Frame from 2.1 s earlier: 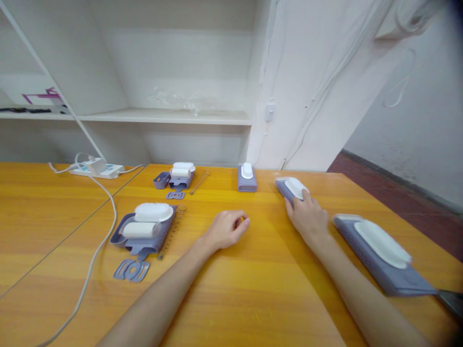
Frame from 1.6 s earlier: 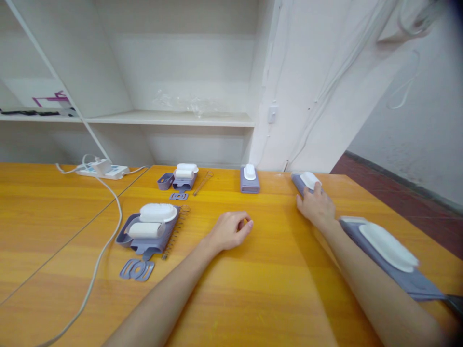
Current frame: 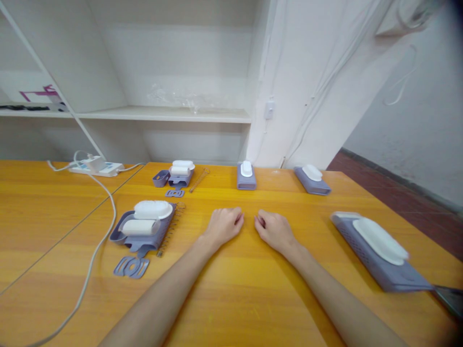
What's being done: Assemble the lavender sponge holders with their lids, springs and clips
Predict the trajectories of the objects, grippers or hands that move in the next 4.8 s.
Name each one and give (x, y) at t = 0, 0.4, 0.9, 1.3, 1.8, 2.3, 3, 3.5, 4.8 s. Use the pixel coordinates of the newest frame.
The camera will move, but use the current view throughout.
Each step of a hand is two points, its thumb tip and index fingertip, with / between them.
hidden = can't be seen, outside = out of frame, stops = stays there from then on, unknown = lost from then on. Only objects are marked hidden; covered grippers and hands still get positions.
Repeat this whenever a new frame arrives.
clear plastic cap: (140, 228) (140, 228) (140, 228) (140, 228) (140, 228) (133, 227) (164, 236) (238, 269) (239, 264)
white cylindrical roller: (138, 227) (138, 227) (138, 227) (138, 227) (138, 227) (132, 226) (162, 238) (235, 271) (237, 264)
white oval brush lid: (153, 209) (153, 209) (153, 209) (153, 209) (153, 209) (153, 209) (153, 209) (153, 209) (163, 210)
left hand: (243, 215)/(238, 221) (242, 215)/(237, 222) (243, 216)/(237, 223) (244, 222)/(238, 227) (240, 235)/(235, 236) (178, 235)/(169, 239) (177, 235)/(166, 219) (240, 286)/(247, 257) (174, 212)/(166, 200)

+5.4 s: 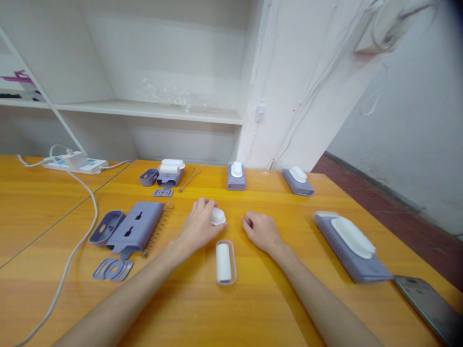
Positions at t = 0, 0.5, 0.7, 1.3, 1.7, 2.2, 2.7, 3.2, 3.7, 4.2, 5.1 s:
white cylindrical roller: (224, 263) (224, 263) (224, 263) (224, 263) (224, 263) (224, 263) (224, 263) (224, 263) (224, 263) (224, 263) (227, 250)
white oval brush lid: (216, 216) (229, 221) (228, 221) (227, 223) (229, 218) (234, 213) (246, 206) (262, 204) stops
lavender holder body with keyhole slots: (137, 227) (137, 227) (137, 227) (145, 218) (147, 216) (158, 208) (222, 211) (231, 218) (229, 214) stops
left hand: (225, 223)/(219, 210) (226, 219)/(221, 210) (201, 213)/(197, 207) (156, 212)/(140, 217) (160, 215)/(140, 216) (172, 209)/(155, 208) (226, 223)/(220, 209) (235, 227)/(239, 214) (231, 224)/(229, 206) stops
right hand: (245, 219)/(249, 226) (245, 219)/(250, 227) (245, 219)/(250, 227) (234, 236)/(234, 216) (239, 225)/(236, 215) (242, 220)/(241, 212) (253, 211)/(253, 206) (264, 207)/(270, 204) (227, 265)/(230, 244) (211, 283)/(216, 249) (211, 255)/(223, 238)

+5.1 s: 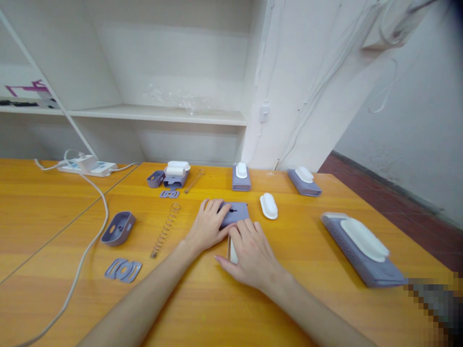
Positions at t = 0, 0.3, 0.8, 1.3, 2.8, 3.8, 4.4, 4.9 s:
white cylindrical roller: (234, 252) (234, 250) (245, 238) (255, 226) (256, 213) (254, 216) stops
right hand: (218, 256)/(229, 239) (219, 255)/(231, 236) (229, 245)/(225, 238) (256, 217)/(253, 205) (258, 208)/(259, 200) (254, 210)/(250, 205) (244, 224)/(249, 201) (244, 228)/(247, 207)

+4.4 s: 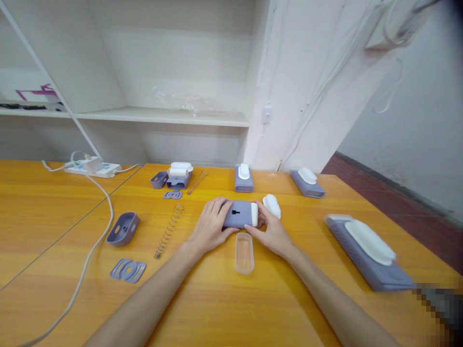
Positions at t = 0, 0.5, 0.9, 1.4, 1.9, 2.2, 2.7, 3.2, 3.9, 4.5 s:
clear plastic cap: (245, 254) (245, 254) (245, 254) (245, 254) (245, 254) (245, 254) (240, 250) (243, 230) (255, 208) (255, 210)
white cylindrical roller: (255, 215) (255, 215) (252, 206) (252, 206) (249, 203) (249, 202) (248, 202) (246, 199) (251, 207) (253, 210)
lavender holder body with keyhole slots: (237, 214) (238, 215) (236, 209) (236, 210) (234, 208) (234, 208) (233, 207) (232, 205) (234, 210) (235, 213)
left hand: (237, 229)/(235, 203) (237, 229)/(235, 204) (237, 224)/(231, 199) (237, 223)/(231, 199) (236, 221)/(230, 198) (236, 220)/(229, 198) (234, 219)/(228, 198) (233, 217)/(225, 196) (237, 224)/(230, 200) (238, 227)/(233, 202)
right hand: (247, 225)/(252, 203) (247, 229)/(250, 209) (249, 225)/(251, 204) (270, 210)/(268, 217) (260, 223)/(258, 223) (245, 252)/(243, 234) (233, 268)/(229, 237) (240, 244)/(243, 217) (252, 220)/(264, 198) (252, 222)/(258, 199)

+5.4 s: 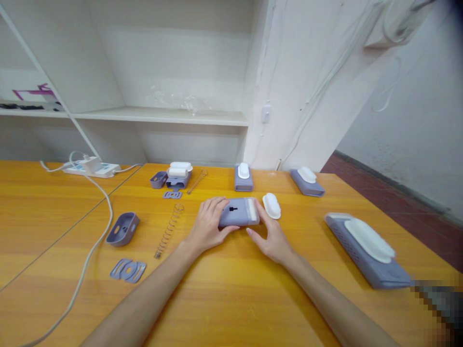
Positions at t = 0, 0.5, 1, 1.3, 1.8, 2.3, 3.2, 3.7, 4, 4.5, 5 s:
clear plastic cap: (253, 211) (255, 214) (257, 220) (257, 220) hidden hidden hidden hidden (259, 227) stops
white cylindrical roller: (252, 210) (254, 213) (256, 219) (256, 219) hidden hidden hidden hidden hidden (256, 226) (256, 225)
white oval brush lid: (271, 205) (271, 205) (270, 205) (274, 200) (241, 215) (241, 214) (236, 214) (237, 213) (234, 207) stops
lavender holder body with keyhole slots: (234, 212) (237, 215) (238, 219) (239, 221) (236, 225) (236, 226) (238, 228) (240, 227) (239, 220) stops
left hand: (236, 227)/(232, 202) (239, 229)/(234, 203) (241, 235)/(236, 207) (241, 236)/(236, 206) (241, 235)/(233, 199) (241, 237)/(235, 203) (232, 219)/(227, 202) (238, 227)/(228, 205) (235, 219)/(222, 202) (237, 223)/(223, 202) (236, 226)/(223, 204)
right hand: (250, 229)/(257, 199) (263, 215)/(258, 202) (268, 212)/(272, 202) (272, 207)/(276, 199) (254, 227)/(246, 213) (251, 225)/(244, 210) (251, 223)/(252, 203) (249, 222)/(250, 205) (245, 226)/(248, 204) stops

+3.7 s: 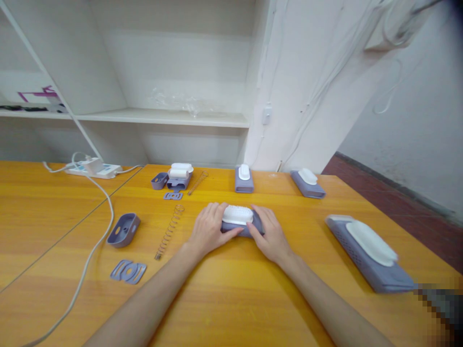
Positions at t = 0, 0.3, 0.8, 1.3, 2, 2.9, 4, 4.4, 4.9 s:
clear plastic cap: hidden (260, 228) (257, 229) (258, 228) (258, 226) (262, 220) (261, 214) stops
white cylindrical roller: hidden hidden (257, 228) (257, 227) (257, 226) hidden (260, 214) stops
long metal coil spring: (170, 232) (170, 232) (170, 232) (170, 232) (170, 232) (170, 232) (170, 232) (170, 232) (175, 219)
left hand: (239, 228)/(229, 206) (236, 220)/(223, 203) (238, 224)/(224, 203) (236, 228)/(224, 205) (237, 226)/(226, 209) (234, 216)/(225, 207) (218, 213)/(213, 227) (221, 212)/(214, 226) (190, 234)/(184, 241)
right hand: (250, 223)/(251, 207) (246, 227)/(249, 206) (244, 230)/(247, 208) (245, 229)/(247, 208) (245, 230)/(250, 203) (256, 219)/(255, 207) (264, 219)/(272, 235) (263, 219)/(271, 236) (259, 223)/(265, 238)

